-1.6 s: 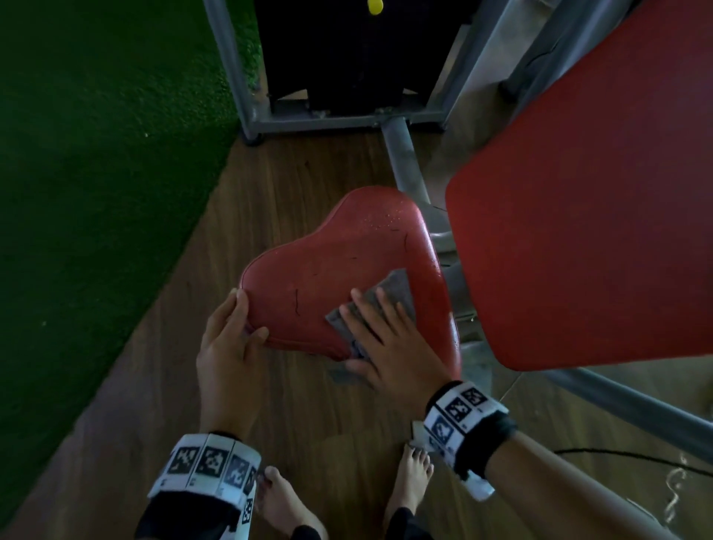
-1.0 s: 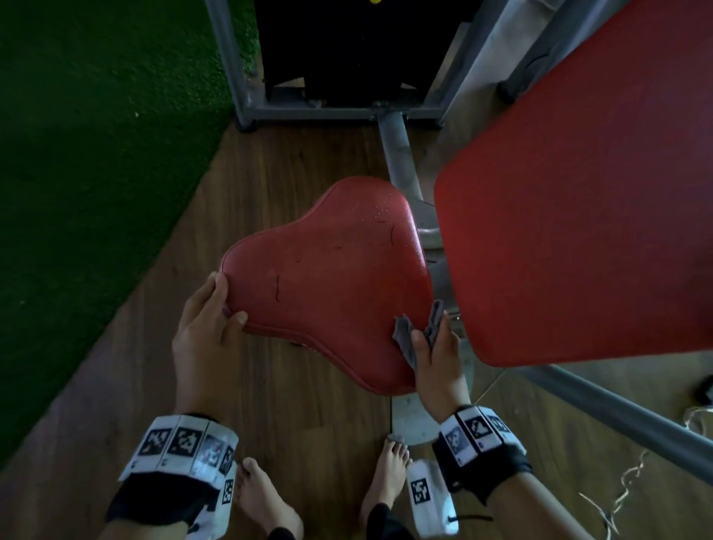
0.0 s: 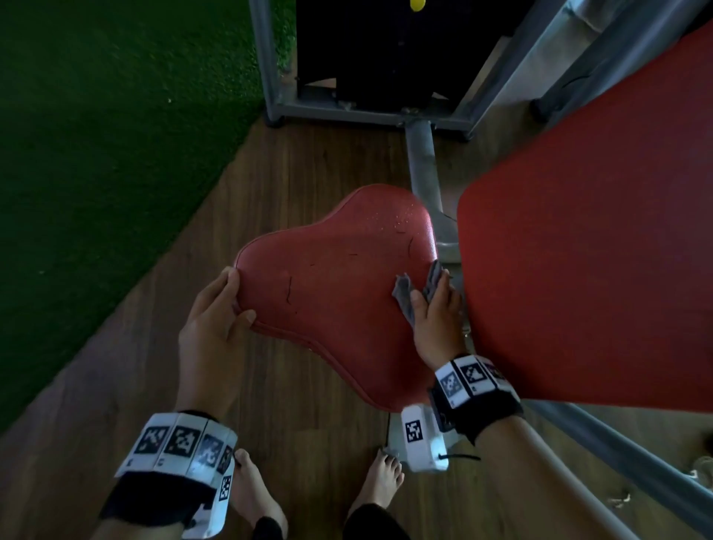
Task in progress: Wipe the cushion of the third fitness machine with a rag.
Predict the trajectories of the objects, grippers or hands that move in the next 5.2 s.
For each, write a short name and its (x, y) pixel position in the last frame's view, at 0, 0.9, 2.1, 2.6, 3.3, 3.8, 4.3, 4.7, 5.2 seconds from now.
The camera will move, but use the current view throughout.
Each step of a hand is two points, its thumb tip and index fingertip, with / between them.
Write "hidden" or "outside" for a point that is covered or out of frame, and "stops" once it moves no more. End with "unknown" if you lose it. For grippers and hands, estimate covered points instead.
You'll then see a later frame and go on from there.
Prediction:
grey rag: (418, 291) (391, 304) (402, 272) (401, 267) (392, 257) (377, 214) (408, 231) (403, 210) (393, 204)
right hand: (415, 290)/(447, 271) (386, 310)/(403, 281) (399, 276)/(417, 246) (398, 268)/(414, 240) (383, 261)/(398, 229) (366, 220)/(368, 188) (408, 231)/(439, 222) (404, 205)/(422, 209) (388, 191)/(410, 188)

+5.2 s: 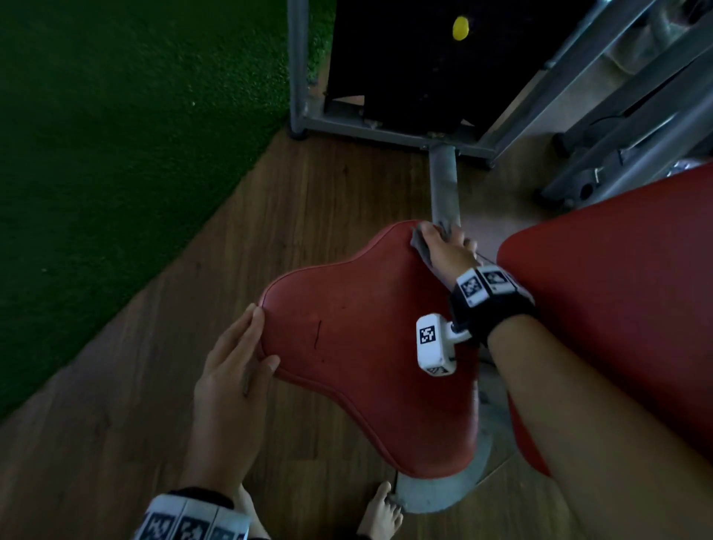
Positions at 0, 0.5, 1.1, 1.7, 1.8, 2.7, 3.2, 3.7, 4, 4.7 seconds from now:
grey rag: (426, 242) (403, 232) (386, 237) (358, 270) (356, 271) (353, 285) (388, 317) (401, 330) (387, 323) (280, 356)
left hand: (273, 359)/(259, 309) (275, 360)/(260, 309) (274, 362)/(262, 311) (275, 361)/(262, 312) (274, 360)/(260, 310) (273, 358)/(258, 310) (273, 360)/(257, 312) (426, 379)/(433, 317) (404, 383)/(405, 335) (294, 395)/(296, 352)
right hand: (424, 229)/(444, 225) (386, 211)/(394, 224) (372, 223)/(376, 235) (342, 263)/(334, 259) (342, 265)/(332, 258) (339, 304)/(329, 262) (355, 333)/(359, 287) (451, 381)/(473, 345) (432, 395)/(465, 360) (440, 406)/(465, 358)

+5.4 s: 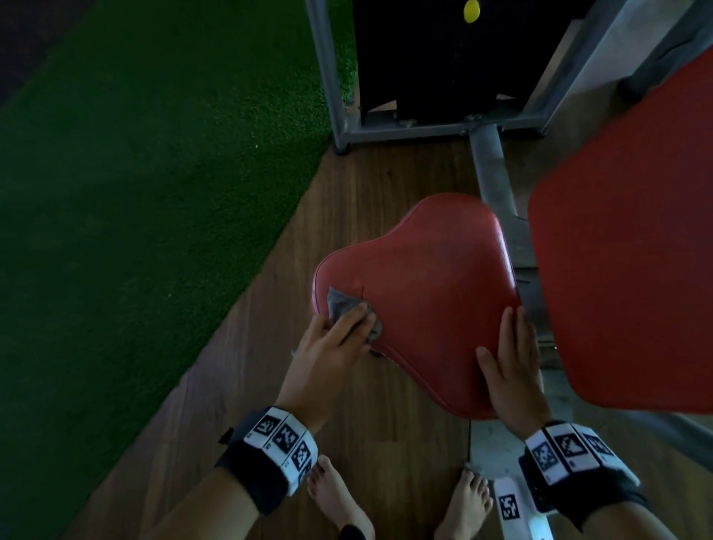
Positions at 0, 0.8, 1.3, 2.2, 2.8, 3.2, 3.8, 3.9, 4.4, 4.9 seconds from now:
grey rag: (346, 312) (353, 286) (332, 312) (345, 332) (389, 357) (432, 390) (414, 369) (409, 357) (479, 312) (493, 349)
left hand: (361, 344)/(368, 319) (372, 317)/(376, 288) (328, 286)/(313, 264) (348, 326)/(309, 312) (394, 344)/(362, 330) (445, 383)/(418, 359) (435, 373)/(385, 355) (439, 369)/(394, 342) (506, 332)/(497, 291) (351, 303)/(346, 269)
right hand: (480, 351)/(507, 309) (481, 350)/(509, 308) (480, 352)/(495, 306) (488, 364)/(511, 317) (512, 386)/(527, 336) (514, 389)/(528, 340) (514, 390)/(527, 340) (513, 391)/(528, 339) (518, 378)/(541, 335) (477, 364)/(511, 327)

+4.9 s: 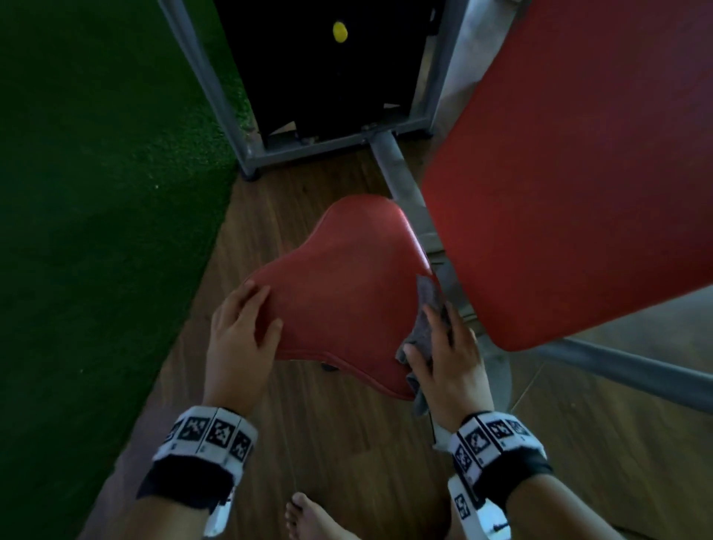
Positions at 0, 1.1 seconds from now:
grey rag: (421, 328) (412, 395)
right hand: (410, 347)/(432, 305) (429, 366)/(438, 378)

